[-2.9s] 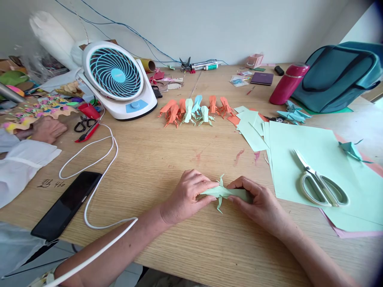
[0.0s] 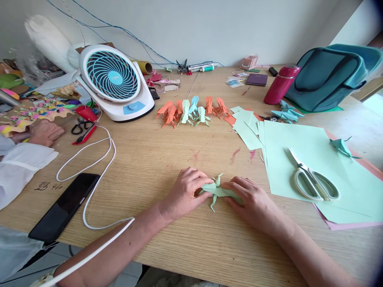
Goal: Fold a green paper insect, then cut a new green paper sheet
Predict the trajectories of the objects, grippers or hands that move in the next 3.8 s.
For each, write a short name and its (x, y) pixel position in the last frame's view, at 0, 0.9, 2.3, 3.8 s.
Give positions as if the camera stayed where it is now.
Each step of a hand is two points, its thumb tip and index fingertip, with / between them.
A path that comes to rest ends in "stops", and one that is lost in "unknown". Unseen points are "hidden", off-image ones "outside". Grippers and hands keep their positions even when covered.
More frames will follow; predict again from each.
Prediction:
green folded paper insect piece: (209, 190) (205, 183) (207, 188) (211, 188)
green folded paper insect piece: (227, 193) (237, 190) (232, 189) (235, 191)
left hand: (212, 193)/(214, 185) (211, 190)/(211, 180) (222, 191)/(219, 191) (223, 191)/(222, 178)
right hand: (229, 195)/(222, 192) (236, 191)/(232, 189) (229, 193)/(227, 185) (232, 188)/(232, 191)

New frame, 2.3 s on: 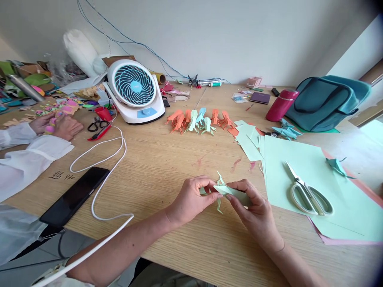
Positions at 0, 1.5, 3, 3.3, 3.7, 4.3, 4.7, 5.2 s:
green folded paper insect piece: (209, 191) (213, 191) (214, 190) (213, 188) (214, 188) (222, 190) (220, 190) (215, 194)
left hand: (222, 194)/(220, 194) (223, 193)/(224, 182) (213, 192)/(216, 186) (212, 191)/(214, 183) (215, 191)/(215, 184) (214, 187)/(223, 185) (218, 191)/(224, 184) (217, 200)/(220, 191)
right hand: (229, 196)/(228, 188) (232, 191)/(232, 195) (230, 197)/(227, 200) (232, 196)/(229, 199) stops

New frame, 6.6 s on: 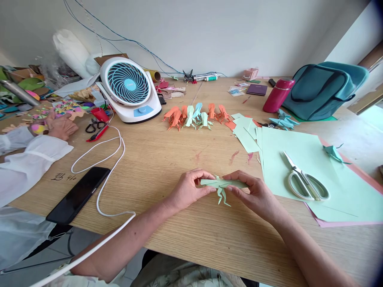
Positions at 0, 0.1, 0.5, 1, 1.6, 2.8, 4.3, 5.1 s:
green folded paper insect piece: (228, 184) (229, 185) (227, 185) (225, 186) (224, 186) (226, 185) (219, 174) (222, 181)
left hand: (216, 189)/(216, 182) (216, 189)/(216, 182) (214, 189)/(217, 180) (212, 189)/(216, 182) (213, 189)/(215, 185) (214, 189)/(215, 184) (212, 187)/(209, 180) (211, 186)/(209, 186)
right hand: (227, 186)/(223, 182) (226, 189)/(223, 182) (226, 191)/(221, 178) (224, 189)/(220, 184) (224, 189)/(220, 183) (225, 187)/(222, 181) (227, 179)/(216, 165) (221, 183)/(214, 179)

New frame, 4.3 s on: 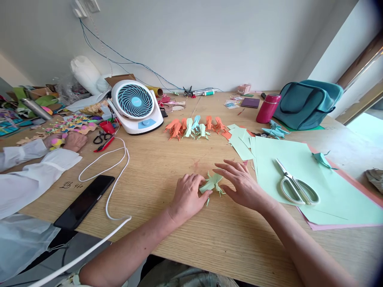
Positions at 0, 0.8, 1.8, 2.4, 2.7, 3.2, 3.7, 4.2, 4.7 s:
green folded paper insect piece: (215, 180) (218, 186) (218, 186) (220, 183) (219, 184) (215, 185) (213, 186) (214, 189) (216, 183)
left hand: (210, 192)/(206, 185) (208, 192)/(206, 191) (205, 185)/(209, 185) (206, 188)/(212, 187) (208, 185)/(214, 187) (206, 190)/(217, 183) (208, 188)/(213, 184) (207, 190)/(215, 188) (201, 185)/(209, 180)
right hand: (223, 184)/(213, 172) (218, 189)/(211, 185) (215, 187)/(208, 183) (217, 182)/(213, 184) (217, 183)/(212, 184) (215, 185)/(210, 186) (214, 186)/(212, 181) (219, 185)/(215, 186) (213, 190)/(211, 179)

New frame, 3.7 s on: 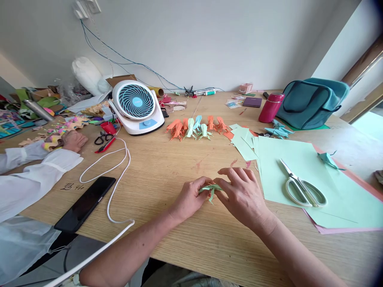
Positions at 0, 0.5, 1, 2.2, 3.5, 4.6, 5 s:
green folded paper insect piece: (216, 187) (217, 191) (220, 185) (226, 189) stops
right hand: (217, 187)/(215, 182) (223, 187)/(219, 188) (217, 192)/(214, 180) (222, 192)/(218, 188) stops

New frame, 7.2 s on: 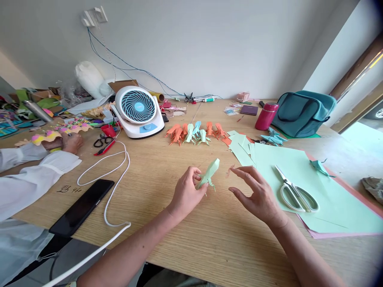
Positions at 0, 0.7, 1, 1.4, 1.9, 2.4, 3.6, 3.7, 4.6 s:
green folded paper insect piece: (203, 182) (208, 184) (209, 183) (206, 183) (209, 186) (205, 190) (206, 188) stops
green folded paper insect piece: (212, 168) (214, 169) (216, 167) (215, 169) (217, 173) (215, 176) (231, 185) (230, 184) (223, 190)
left hand: (205, 183)/(201, 175) (209, 184)/(203, 178) (211, 185)/(206, 177) (208, 186)/(203, 179) (208, 183)/(201, 186) (200, 181)/(196, 184) (207, 191)/(209, 185) (209, 188)/(210, 183) (212, 193)/(213, 194)
right hand: (232, 187)/(231, 170) (218, 189)/(217, 187) (224, 187)/(225, 181) (229, 183)/(227, 181) (230, 181)/(229, 180) (225, 183)/(223, 185) (230, 185)/(224, 180) (231, 185)/(224, 179) (222, 193)/(221, 191)

